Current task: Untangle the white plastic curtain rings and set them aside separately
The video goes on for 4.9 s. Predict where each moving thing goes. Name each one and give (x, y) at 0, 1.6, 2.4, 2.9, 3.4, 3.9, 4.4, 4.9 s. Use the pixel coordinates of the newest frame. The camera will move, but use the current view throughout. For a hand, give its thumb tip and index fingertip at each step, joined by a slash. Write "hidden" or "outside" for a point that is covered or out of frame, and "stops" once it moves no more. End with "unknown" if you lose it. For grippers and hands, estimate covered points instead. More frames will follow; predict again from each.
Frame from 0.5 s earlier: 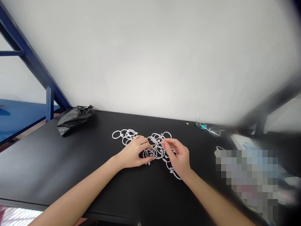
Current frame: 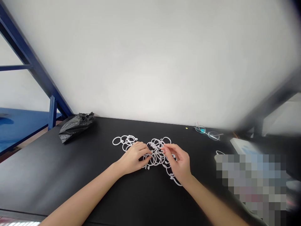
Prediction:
white plastic curtain ring: hidden hidden hidden hidden (150, 159) (148, 168) (137, 153) (129, 143)
left hand: (151, 156)/(152, 156) (148, 154)/(150, 155) (148, 154)/(150, 155) (147, 151)/(149, 152) (151, 155)/(151, 155) (156, 171)/(157, 163) (149, 168)/(148, 177) (137, 139)/(134, 143)

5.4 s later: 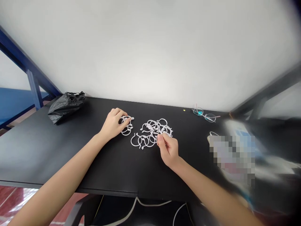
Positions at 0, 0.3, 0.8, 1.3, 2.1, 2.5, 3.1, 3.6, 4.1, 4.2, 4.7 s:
white plastic curtain ring: (135, 141) (135, 141) (135, 141) (135, 141) (135, 141) (135, 141) (133, 137) (136, 133) (143, 151) stops
left hand: (129, 118)/(128, 118) (137, 134)/(141, 133) (129, 132)/(126, 133) (130, 127)/(126, 129) (119, 129)/(119, 131) (132, 133)/(134, 132) (133, 132)/(133, 128) (138, 130)/(141, 127) (147, 145)/(143, 140) (148, 145)/(140, 142) (149, 147)/(146, 146)
right hand: (159, 136)/(163, 149) (158, 138)/(161, 151) (158, 139)/(163, 151) (157, 139)/(161, 152) (157, 140)/(162, 152) (157, 140)/(163, 152) (157, 141)/(162, 152) (154, 141)/(154, 148) (146, 146)/(145, 143) (145, 147)/(145, 144) (147, 144)/(149, 146)

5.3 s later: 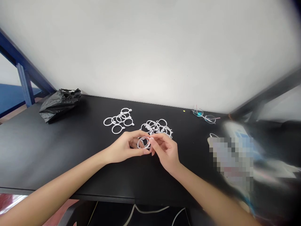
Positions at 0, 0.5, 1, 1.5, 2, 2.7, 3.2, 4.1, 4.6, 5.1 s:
white plastic curtain ring: (143, 144) (143, 142) (140, 139) (116, 119) hidden hidden hidden hidden hidden hidden
white plastic curtain ring: hidden hidden hidden (145, 128) (145, 128) (144, 131) (146, 132) (148, 140) (146, 143) (146, 143)
left hand: (148, 153)/(151, 140) (147, 150)/(153, 139) (145, 143)/(147, 135) (122, 122)/(121, 114) (138, 134)/(146, 132) (137, 132)/(142, 132) (139, 129)/(140, 131) (142, 136)/(140, 134) (141, 136)/(130, 132) (141, 135)/(131, 131)
right hand: (151, 140)/(149, 140) (150, 141)/(150, 142) (152, 140)/(150, 135) (157, 134)/(155, 133) (156, 135)/(155, 135) (156, 135)/(154, 136) (157, 135)/(155, 136) (145, 148)/(145, 134) (143, 150)/(142, 139) (143, 150)/(142, 139)

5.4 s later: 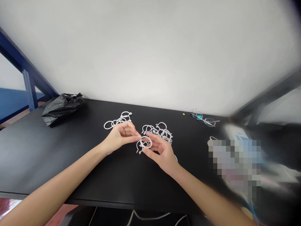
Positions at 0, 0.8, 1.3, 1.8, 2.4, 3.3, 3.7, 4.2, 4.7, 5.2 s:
white plastic curtain ring: (146, 142) (124, 125) hidden hidden hidden hidden hidden hidden hidden hidden
white plastic curtain ring: hidden hidden hidden hidden (146, 135) (144, 135) (140, 136) (141, 148) (135, 157) (140, 145)
left hand: (139, 137)/(134, 132) (130, 127)/(130, 127) (142, 143)/(146, 136) (143, 141)/(146, 137) (139, 140)/(145, 134) (140, 137)/(140, 139) (142, 133)/(142, 137) (143, 144)/(144, 150) (144, 151)/(141, 157) (143, 154)/(148, 143)
right hand: (143, 151)/(145, 135) (151, 141)/(151, 136) (155, 138)/(153, 137) (156, 137)/(153, 138) (156, 136)/(154, 137) (157, 137)/(154, 138) (157, 136)/(155, 138) (152, 141)/(150, 137) (142, 156)/(139, 146) (146, 147)/(147, 148)

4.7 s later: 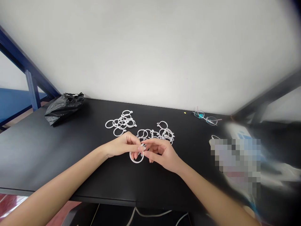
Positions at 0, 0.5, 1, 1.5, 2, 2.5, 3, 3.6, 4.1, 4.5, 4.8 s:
white plastic curtain ring: (137, 155) (141, 144) (143, 141) (139, 137) (124, 125) hidden hidden hidden hidden hidden hidden
white plastic curtain ring: hidden hidden hidden hidden (142, 134) (142, 134) (145, 130) (142, 132) (141, 133) (147, 144) (143, 131)
white plastic curtain ring: hidden hidden hidden hidden (148, 134) (148, 134) (147, 130) (149, 138) (151, 135) (157, 128) (155, 130)
left hand: (146, 150)/(142, 156) (144, 153)/(150, 142) (147, 147)/(151, 140) (143, 141)/(144, 134) (126, 128)/(127, 122) (141, 139)/(143, 137) (142, 135)/(144, 134) (138, 128)/(134, 138) (137, 130)/(133, 139) (145, 145)/(144, 150) (141, 130)/(141, 138)
right hand: (143, 154)/(140, 145) (148, 146)/(149, 146) (151, 141)/(149, 141) (152, 140)/(152, 132) (154, 138)/(154, 135) (155, 136)/(155, 136) (157, 135)/(156, 136) (155, 137)/(154, 134) (154, 134)/(154, 132) (159, 130)/(159, 128) (154, 138)/(151, 138)

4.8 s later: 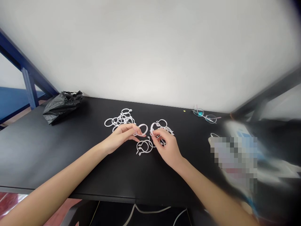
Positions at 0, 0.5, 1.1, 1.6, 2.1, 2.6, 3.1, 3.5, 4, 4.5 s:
white plastic curtain ring: (142, 129) (144, 133) (148, 140) (149, 143) (147, 143) (115, 117) (106, 136) stops
white plastic curtain ring: hidden hidden hidden hidden hidden (149, 137) (149, 137) (149, 137) (146, 137) (142, 132)
left hand: (140, 128)/(140, 136) (142, 132)/(143, 136) (143, 137)/(147, 136) (145, 138)/(146, 139) (143, 137)/(143, 139) (115, 114)/(113, 117) (111, 114)/(111, 114) (139, 139)/(148, 137) (144, 141)/(143, 141) (143, 134)/(144, 137)
right hand: (153, 136)/(150, 136) (149, 141)/(148, 132) (147, 146)/(145, 133) (146, 148)/(146, 141) (145, 149)/(145, 139) (151, 141)/(150, 134) (154, 138)/(152, 134) (156, 137)/(154, 134) (158, 135)/(156, 133) (155, 137)/(154, 132)

